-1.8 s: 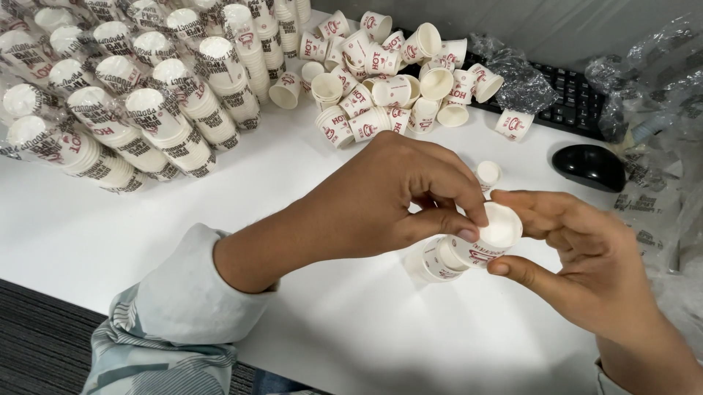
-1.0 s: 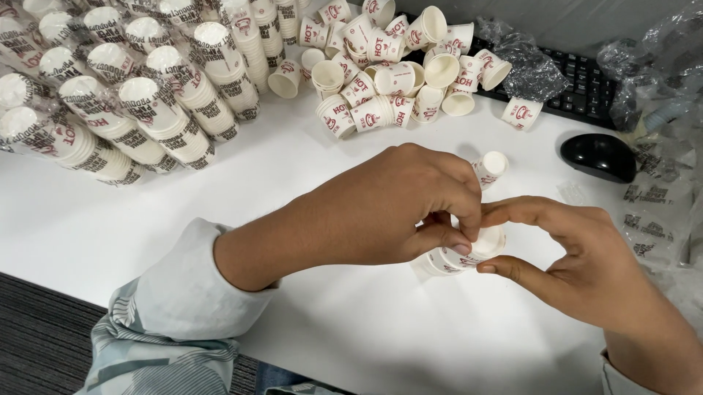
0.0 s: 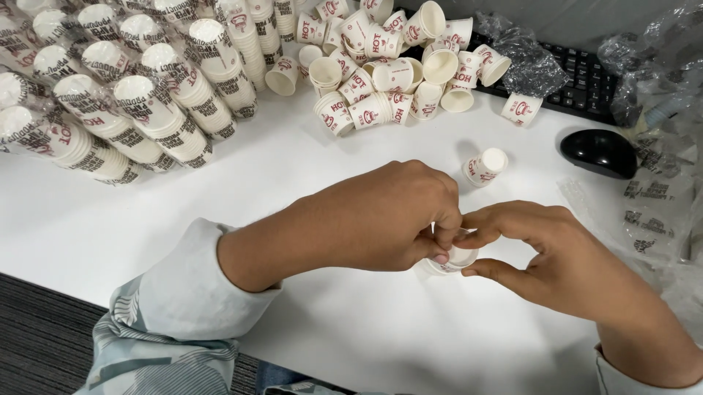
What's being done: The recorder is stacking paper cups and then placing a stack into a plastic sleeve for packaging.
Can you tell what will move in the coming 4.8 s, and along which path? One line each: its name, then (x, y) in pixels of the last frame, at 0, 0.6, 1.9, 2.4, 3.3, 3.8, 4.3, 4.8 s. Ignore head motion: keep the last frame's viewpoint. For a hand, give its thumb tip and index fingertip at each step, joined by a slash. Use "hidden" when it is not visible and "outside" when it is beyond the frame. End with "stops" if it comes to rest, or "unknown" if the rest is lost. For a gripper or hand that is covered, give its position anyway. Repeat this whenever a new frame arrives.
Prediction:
tall stack of paper cups: (453, 258) (481, 260) (550, 296) (561, 298) (543, 290) (541, 285) (541, 285) (526, 287)
clear printed plastic sleeve: (648, 208) (648, 208) (648, 208) outside (405, 175) (382, 195) (374, 174) (399, 234)
left hand: (438, 260)/(436, 254) (434, 272)/(461, 244) (679, 174)/outside outside (405, 200)/(380, 211) (401, 266)/(412, 227) (394, 204)/(401, 192) (411, 218)/(401, 222)
right hand: (469, 275)/(468, 246) (447, 281)/(439, 200) (516, 318)/(523, 289) (529, 325)/(534, 293) (510, 319)/(508, 283) (509, 319)/(505, 277) (508, 318)/(506, 275) (505, 318)/(508, 283)

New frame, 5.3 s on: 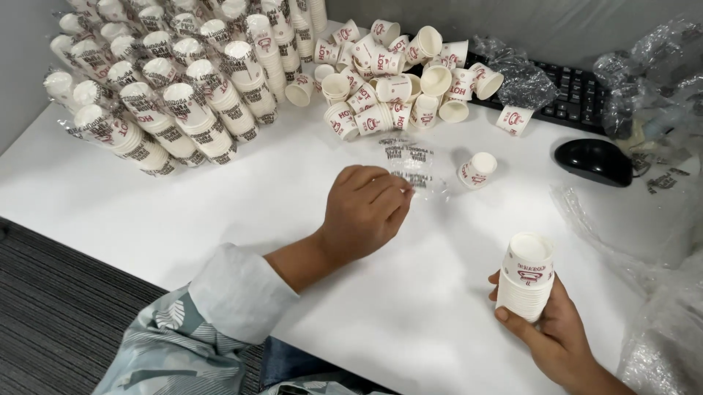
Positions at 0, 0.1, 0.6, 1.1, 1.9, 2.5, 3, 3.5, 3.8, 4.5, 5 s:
tall stack of paper cups: (525, 280) (524, 276) (476, 282) (459, 294) (454, 299) (475, 289) (470, 285) (456, 299) (453, 309) (451, 304) (452, 299)
clear printed plastic sleeve: (409, 167) (404, 175) (415, 191) (394, 207) (416, 220) (453, 225) (436, 238) (424, 252) (426, 269) (424, 268) (422, 253)
left hand: (409, 191)/(397, 200) (404, 215)/(402, 210) (417, 230)/(409, 232) (421, 245)/(417, 241) (459, 316)/(453, 299) (433, 263)/(428, 251) (441, 292)/(433, 276) (453, 306)/(459, 271) (456, 337)/(470, 321) (456, 308)/(464, 278) (448, 290)/(456, 268)
right hand: (501, 312)/(506, 278) (501, 307)/(505, 271) (473, 315)/(491, 258) (460, 326)/(466, 270) (448, 325)/(450, 270) (473, 320)/(483, 267) (471, 317)/(487, 271) (457, 332)/(476, 275) (488, 328)/(464, 277) (515, 347)/(480, 278) (463, 337)/(491, 277)

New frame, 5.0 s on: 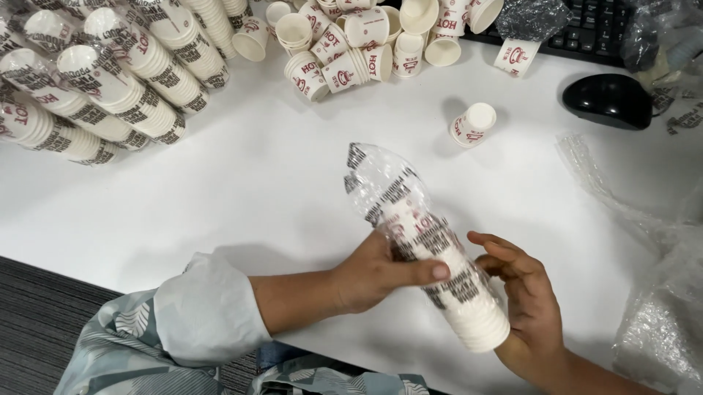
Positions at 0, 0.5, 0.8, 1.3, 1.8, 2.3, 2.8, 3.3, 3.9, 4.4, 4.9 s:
tall stack of paper cups: (448, 276) (445, 278) (455, 271) (451, 273) (465, 269) (463, 254) (503, 261) (507, 253) (503, 254) (458, 271) (435, 257)
clear printed plastic sleeve: (413, 225) (422, 238) (427, 246) (431, 268) (454, 264) (467, 257) (501, 261) (503, 252) (503, 254) (469, 276) (448, 263)
left hand: (444, 268)/(452, 239) (463, 310)/(468, 270) (440, 267)/(441, 229) (474, 315)/(470, 262) (457, 303)/(459, 257) (445, 279)/(446, 224) (412, 245)/(410, 224) (377, 225)/(377, 223) (390, 226)/(382, 203) (444, 288)/(442, 234) (451, 283)/(447, 239)
right hand: (460, 312)/(491, 248) (460, 308)/(473, 271) (477, 296)/(505, 283) (461, 299)/(465, 259) (473, 292)/(497, 279) (484, 292)/(492, 247) (510, 287)/(522, 249) (522, 283)/(534, 243) (523, 282)/(537, 245) (491, 283)/(508, 272) (546, 273)/(515, 270)

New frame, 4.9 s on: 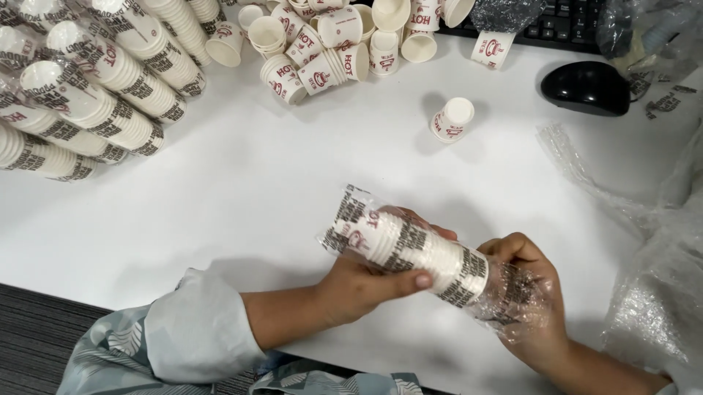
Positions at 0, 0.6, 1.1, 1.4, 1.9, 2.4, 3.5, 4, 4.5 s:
tall stack of paper cups: (417, 256) (425, 271) (424, 259) (379, 241) (354, 249) (215, 224) (79, 160) (32, 142) (26, 121)
clear printed plastic sleeve: (431, 261) (419, 267) (419, 254) (374, 236) (354, 249) (215, 224) (80, 158) (32, 142) (26, 121)
left hand: (432, 283)/(429, 238) (431, 295)/(438, 248) (415, 303)/(435, 256) (397, 281)/(409, 231) (355, 281)/(360, 227) (217, 254)/(195, 217) (82, 221)/(42, 185) (75, 218)/(35, 170) (71, 209)/(21, 169)
right hand: (529, 269)/(499, 266) (472, 300)/(496, 296) (432, 275)/(430, 258) (437, 310)/(434, 280) unknown

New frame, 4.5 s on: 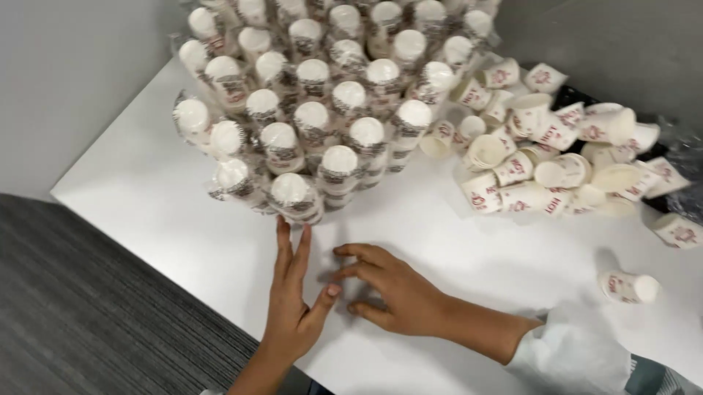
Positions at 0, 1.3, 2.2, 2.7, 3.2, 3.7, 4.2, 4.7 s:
white paper cup with red print: (631, 287) (630, 290) (683, 344) outside outside outside (689, 338) (701, 369)
white paper cup with red print: hidden hidden (675, 349) (659, 329) outside outside stops
left hand: (337, 282)/(307, 226) (599, 348)/(612, 309) (646, 360)/(656, 322) (628, 343)/(640, 309) outside outside/(621, 381) outside/(686, 386) outside
right hand: (352, 311)/(339, 278) (652, 337)/(692, 290) (677, 367)/outside (678, 345)/outside outside outside/(640, 383) (652, 348)/outside (685, 383)/outside

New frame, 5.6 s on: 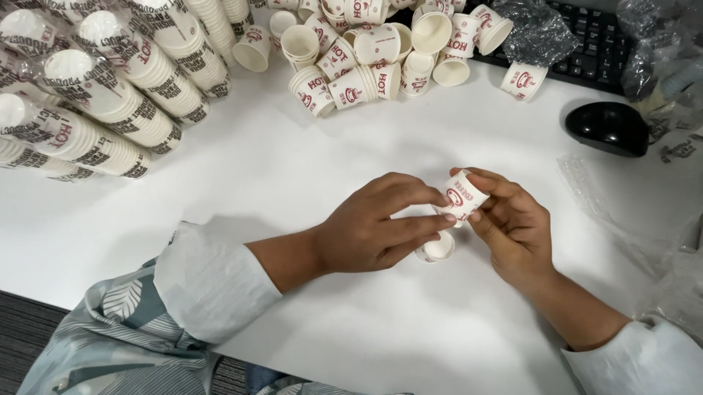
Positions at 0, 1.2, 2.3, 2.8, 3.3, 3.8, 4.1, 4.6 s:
white paper cup with red print: (462, 197) (452, 244) (432, 244) stops
white paper cup with red print: hidden hidden hidden hidden (426, 158) (466, 171) (470, 169) (451, 183)
short stack of paper cups: (353, 88) (353, 88) (353, 88) (367, 104) (389, 140) (378, 127) (387, 122) (381, 110)
short stack of paper cups: (313, 91) (313, 91) (313, 91) (327, 108) hidden hidden hidden (326, 122)
left hand: (433, 240)/(450, 224) (435, 261)/(454, 227) (412, 192)/(409, 147) (365, 128)/(352, 74) (381, 163)/(386, 125) (351, 141)/(386, 112) (374, 136)/(395, 90) (425, 213)/(439, 186)
right hand: (470, 214)/(468, 180) (454, 267)/(466, 234) (462, 247)/(461, 200) (468, 194)/(460, 167) (442, 211)/(431, 177) (478, 184)/(478, 162) (492, 182)/(488, 156) (464, 204)/(470, 176)

